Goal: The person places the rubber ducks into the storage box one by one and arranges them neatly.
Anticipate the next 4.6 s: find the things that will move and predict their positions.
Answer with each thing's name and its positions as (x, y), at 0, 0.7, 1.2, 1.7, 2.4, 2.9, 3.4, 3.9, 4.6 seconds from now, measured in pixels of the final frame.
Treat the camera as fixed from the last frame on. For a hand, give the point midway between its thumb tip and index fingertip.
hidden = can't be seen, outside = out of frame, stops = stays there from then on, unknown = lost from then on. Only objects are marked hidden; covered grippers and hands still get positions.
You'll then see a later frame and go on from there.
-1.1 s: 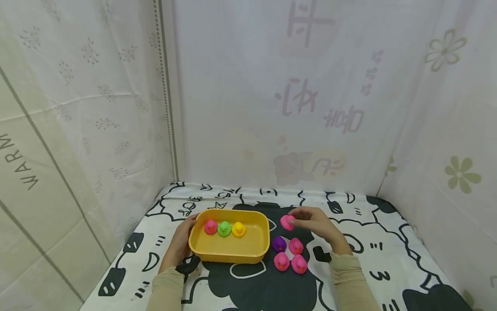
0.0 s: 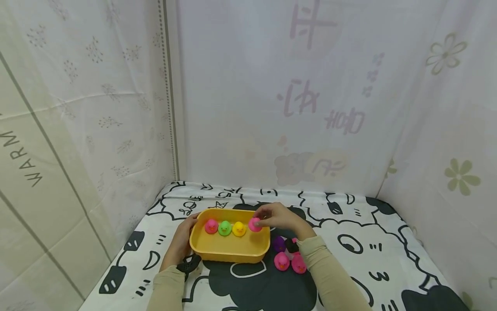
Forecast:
right hand: (248, 223) (245, 231) (246, 234) (243, 230) (250, 224) (267, 223) (290, 230) (295, 243) (293, 245)

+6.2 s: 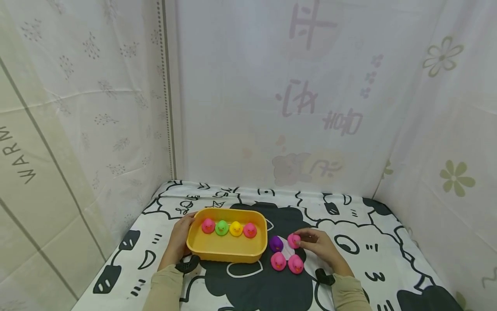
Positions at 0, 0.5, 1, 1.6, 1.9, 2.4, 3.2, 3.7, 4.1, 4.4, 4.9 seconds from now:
pink rubber duck: (294, 241) (293, 241) (294, 240) (294, 240) (294, 239) (296, 238) (295, 234) (287, 223) (272, 214) (255, 208) (234, 211)
right hand: (292, 240) (289, 241) (290, 241) (290, 240) (291, 238) (293, 237) (292, 233) (284, 221) (268, 211) (250, 205) (226, 209)

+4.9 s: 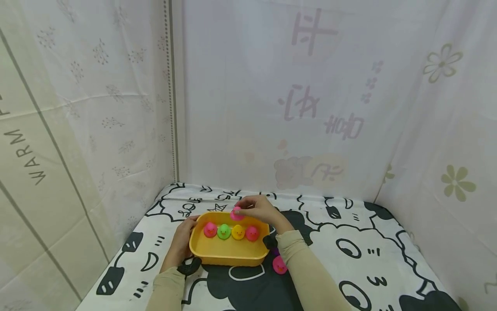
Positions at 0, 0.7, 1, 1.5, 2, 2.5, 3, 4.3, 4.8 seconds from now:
pink rubber duck: (237, 213) (214, 241) (213, 242) (211, 245) stops
right hand: (229, 211) (203, 239) (203, 241) (202, 243) (200, 246) (214, 233) (255, 230) (278, 247) (277, 248)

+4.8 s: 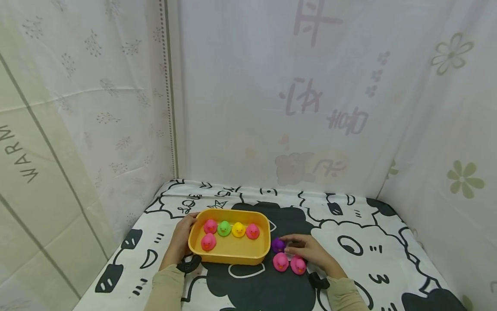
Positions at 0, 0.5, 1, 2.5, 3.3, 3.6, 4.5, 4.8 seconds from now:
purple rubber duck: (278, 245) (279, 246) (281, 245) (282, 246) (282, 245) (281, 247) (285, 241) (283, 235)
right hand: (278, 246) (276, 247) (278, 245) (278, 246) (277, 246) (277, 246) (280, 240) (279, 234)

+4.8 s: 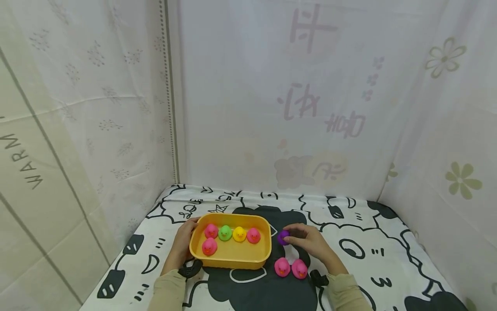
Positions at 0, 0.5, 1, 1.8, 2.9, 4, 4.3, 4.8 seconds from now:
purple rubber duck: (283, 238) (270, 225) (258, 223) (227, 242) (226, 251) stops
right hand: (279, 237) (267, 223) (253, 221) (219, 241) (218, 251) (238, 238) (254, 235) (279, 249)

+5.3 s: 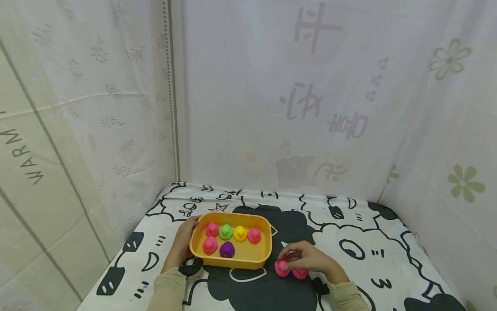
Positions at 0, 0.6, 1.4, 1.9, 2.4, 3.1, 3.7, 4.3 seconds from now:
pink rubber duck: (282, 268) (282, 264) (286, 256) stops
right hand: (277, 265) (276, 262) (283, 252) stops

